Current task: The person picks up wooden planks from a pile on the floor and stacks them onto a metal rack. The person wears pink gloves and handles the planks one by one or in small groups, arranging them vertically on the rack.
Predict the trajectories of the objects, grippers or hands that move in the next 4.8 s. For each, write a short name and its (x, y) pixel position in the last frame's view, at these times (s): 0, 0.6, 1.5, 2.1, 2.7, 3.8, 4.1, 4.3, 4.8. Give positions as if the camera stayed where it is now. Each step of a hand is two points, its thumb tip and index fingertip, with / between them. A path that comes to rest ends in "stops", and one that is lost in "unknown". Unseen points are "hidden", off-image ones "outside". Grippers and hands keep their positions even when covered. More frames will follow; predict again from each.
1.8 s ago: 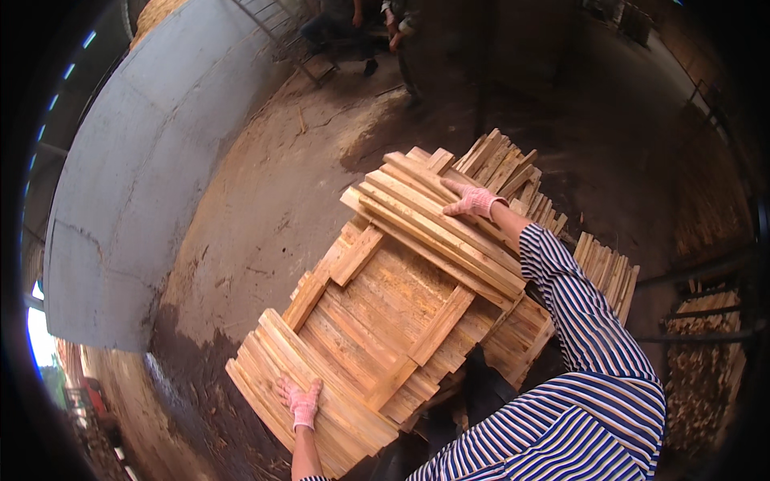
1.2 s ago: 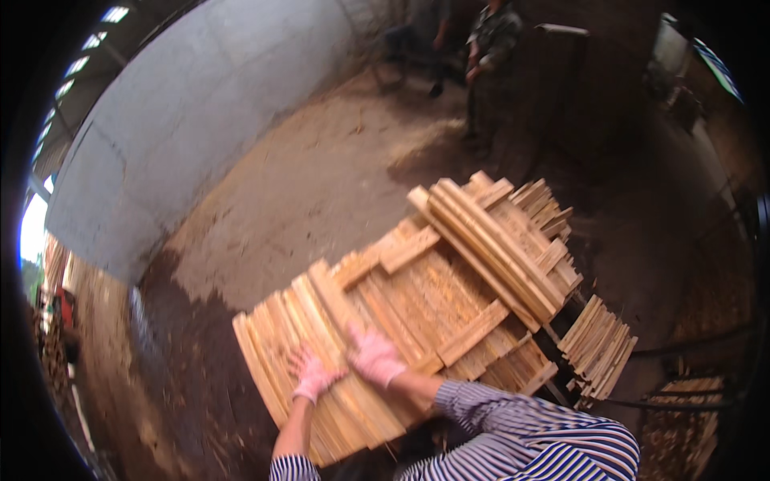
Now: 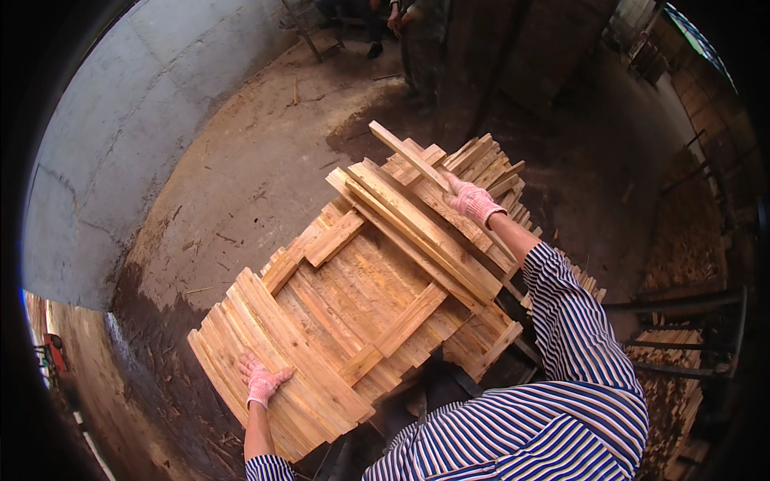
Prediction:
narrow wooden plank: (445, 189) (434, 220) (430, 232) (430, 217) (391, 244) (333, 316) stops
pale wooden plank: hidden hidden hidden hidden hidden (408, 244) (398, 240) (336, 303) (357, 311)
left hand: (294, 374)/(243, 350) (299, 369)/(248, 345) (302, 366)/(251, 344) (294, 368)/(246, 344) (297, 368)/(247, 345) (297, 367)/(247, 345) (295, 363)/(247, 340) (293, 364)/(244, 341) (288, 352)/(243, 328)
right hand: (443, 197)/(446, 177) (428, 235)/(430, 199) (347, 288)/(355, 255) (424, 225)/(425, 197) (393, 265)/(390, 226) (329, 312)/(336, 281) (389, 255)/(394, 225) (333, 304)/(338, 279) (383, 298)/(391, 274)

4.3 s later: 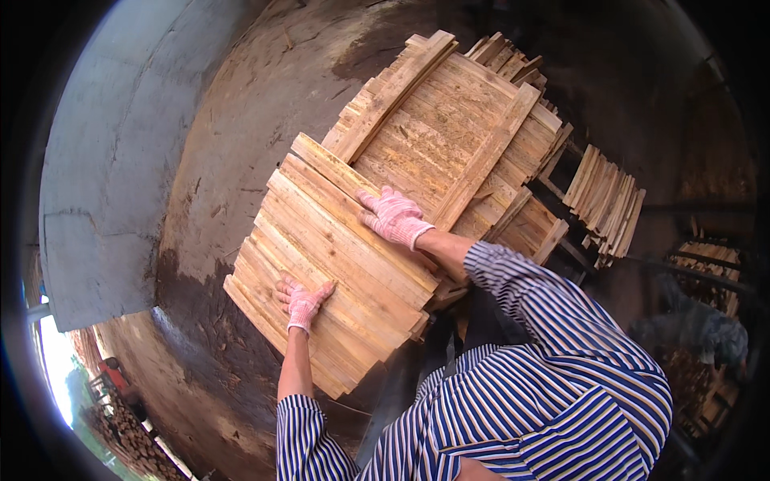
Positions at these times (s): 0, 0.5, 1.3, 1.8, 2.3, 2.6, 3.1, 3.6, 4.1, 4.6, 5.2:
pale wooden plank: (369, 202) (394, 206) (394, 206) (394, 206) (394, 206) (394, 206) hidden hidden hidden hidden hidden
bundle of wooden planks: hidden hidden (626, 221) (626, 221) (626, 221) (626, 221) (626, 221) (626, 221) (625, 217) (623, 216) (609, 240)
left hand: (335, 286)/(281, 275) (329, 274)/(278, 261) (406, 215)/(391, 192) (384, 224)/(379, 202) (389, 207)/(379, 184) (461, 133)/(443, 102) (604, 173)/(606, 164) (579, 214)/(576, 211) (617, 241)/(598, 228) (619, 243)/(600, 235) (603, 265)/(585, 256)
right hand: (366, 204)/(368, 179) (418, 187)/(423, 162) (467, 297)/(468, 292) (573, 255)/(572, 253) (648, 276)/(648, 281) (657, 272)/(660, 277) (681, 272)/(688, 266) (672, 270)/(678, 261) (620, 237)/(626, 241) (611, 235)/(625, 237) (602, 253)/(591, 250)

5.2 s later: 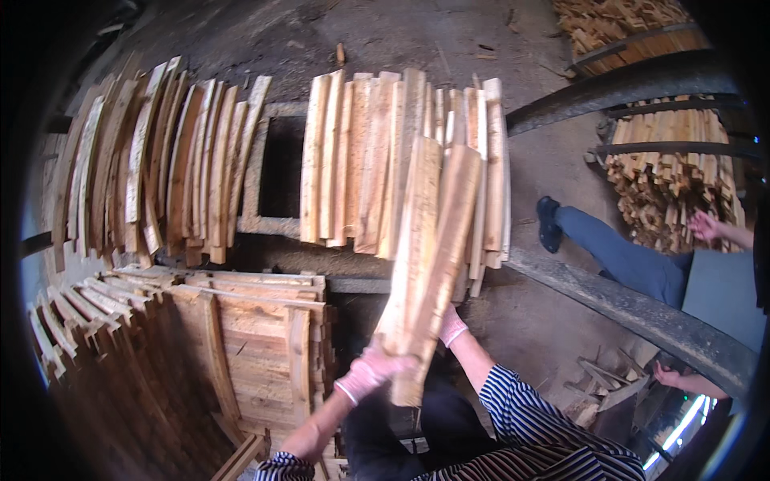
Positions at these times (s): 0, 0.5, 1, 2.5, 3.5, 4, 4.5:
bundle of wooden planks: (427, 271) (404, 292) (228, 378) hidden hidden hidden hidden
bundle of wooden planks: hidden hidden hidden (462, 194) (471, 185) (460, 236) (464, 271)
left hand: (417, 362)/(386, 332) (418, 339)/(393, 297) outside/(250, 431) (394, 330)/(383, 314) (467, 244)/(435, 238) (417, 271)/(427, 276) (488, 352)/(480, 318)
right hand: (436, 286)/(416, 284) (448, 307)/(427, 300) (328, 444)/(300, 370) (432, 273)/(441, 266) (469, 201)/(497, 203) (485, 256)/(468, 257) (526, 311)/(495, 298)

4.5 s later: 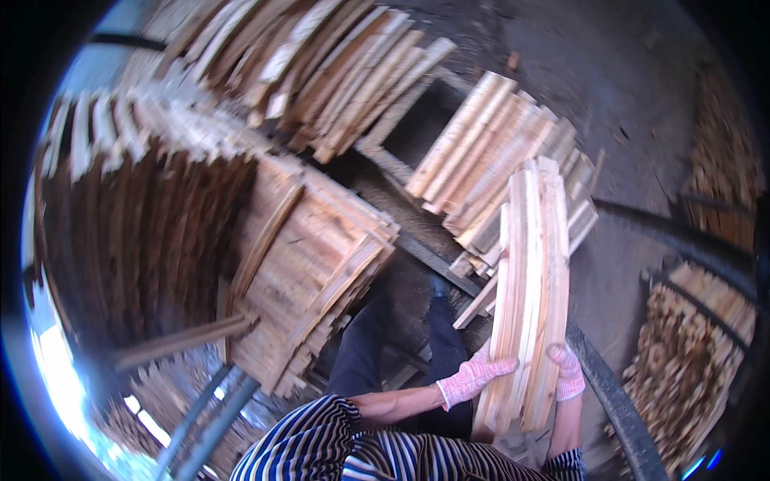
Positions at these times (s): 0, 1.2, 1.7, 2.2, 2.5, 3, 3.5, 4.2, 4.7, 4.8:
bundle of wooden planks: (529, 295) (285, 257) (305, 257) stops
bundle of wooden planks: hidden hidden (522, 262) (538, 260) (544, 261) (541, 263) (505, 292) (266, 293) stops
left hand: (515, 359)/(516, 334) (294, 281)/(288, 281) (277, 295)/(275, 285) (436, 306)/(429, 297) (472, 295)/(465, 293) (510, 317)/(497, 302) (448, 380)/(433, 339) (274, 317)/(275, 314) (366, 273)/(347, 254) (416, 252)/(407, 244)
right hand: (553, 347)/(534, 327) (292, 260)/(308, 223) (422, 289)/(456, 275) (482, 300)/(505, 298) (522, 286)/(548, 289) (541, 275)/(542, 275) (504, 329)/(494, 311) (259, 318)/(271, 284) (468, 251)/(501, 249) (503, 227)/(539, 237)

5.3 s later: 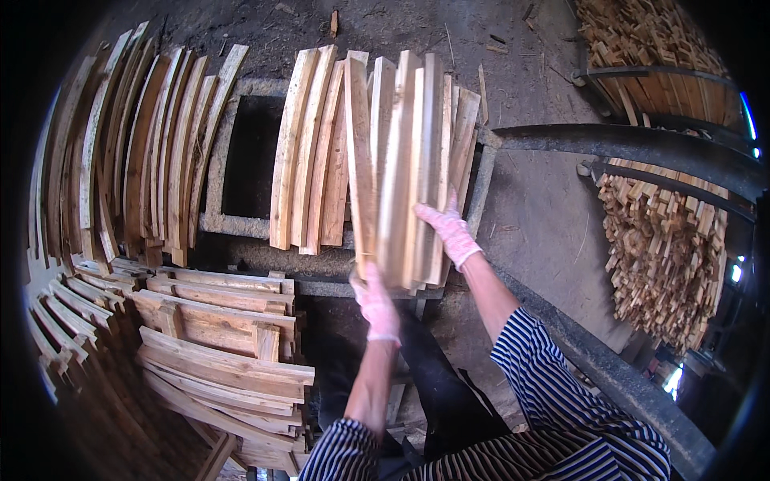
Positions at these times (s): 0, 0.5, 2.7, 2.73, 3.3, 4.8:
bundle of wooden planks: (399, 174) (376, 182) hidden hidden hidden hidden
bundle of wooden planks: hidden (423, 179) (423, 179) (423, 179) (423, 179) (402, 189)
left hand: (371, 261)/(362, 260) (333, 210)/(352, 211) unknown
right hand: (410, 206)/(453, 190) (372, 227)/(419, 205) unknown

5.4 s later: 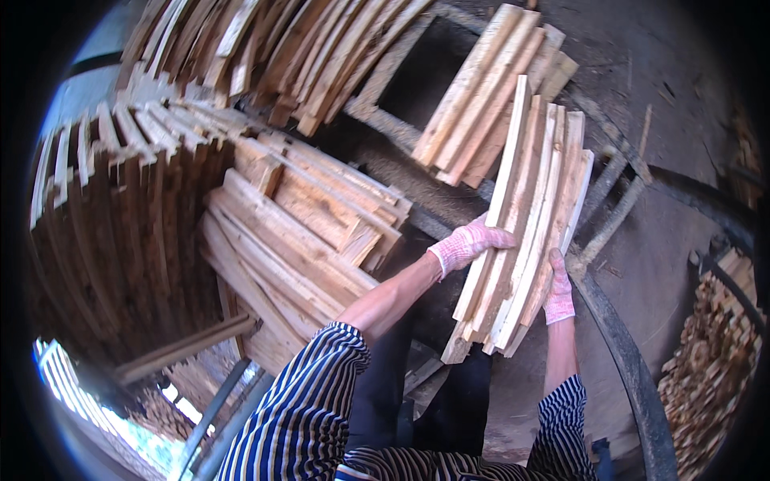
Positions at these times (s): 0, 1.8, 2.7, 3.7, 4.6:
bundle of wooden planks: (523, 228) (234, 263) (229, 223) stops
bundle of wooden planks: (484, 96) (484, 96) (515, 89) (182, 298) hidden
short wooden slat: hidden (405, 247) (557, 95) (89, 319) hidden
brownish wooden plank: (520, 118) (520, 118) (520, 118) (520, 118) (538, 124)
left hand: (523, 242)/(524, 230) (285, 276)/(299, 262) (463, 74)/(467, 94) (230, 297)/(265, 256) (316, 107)/(322, 132)
right hand: (562, 255)/(543, 245) (269, 297)/(260, 262) (506, 129)/(519, 129) (198, 296)/(186, 269) (509, 125)/(550, 141)

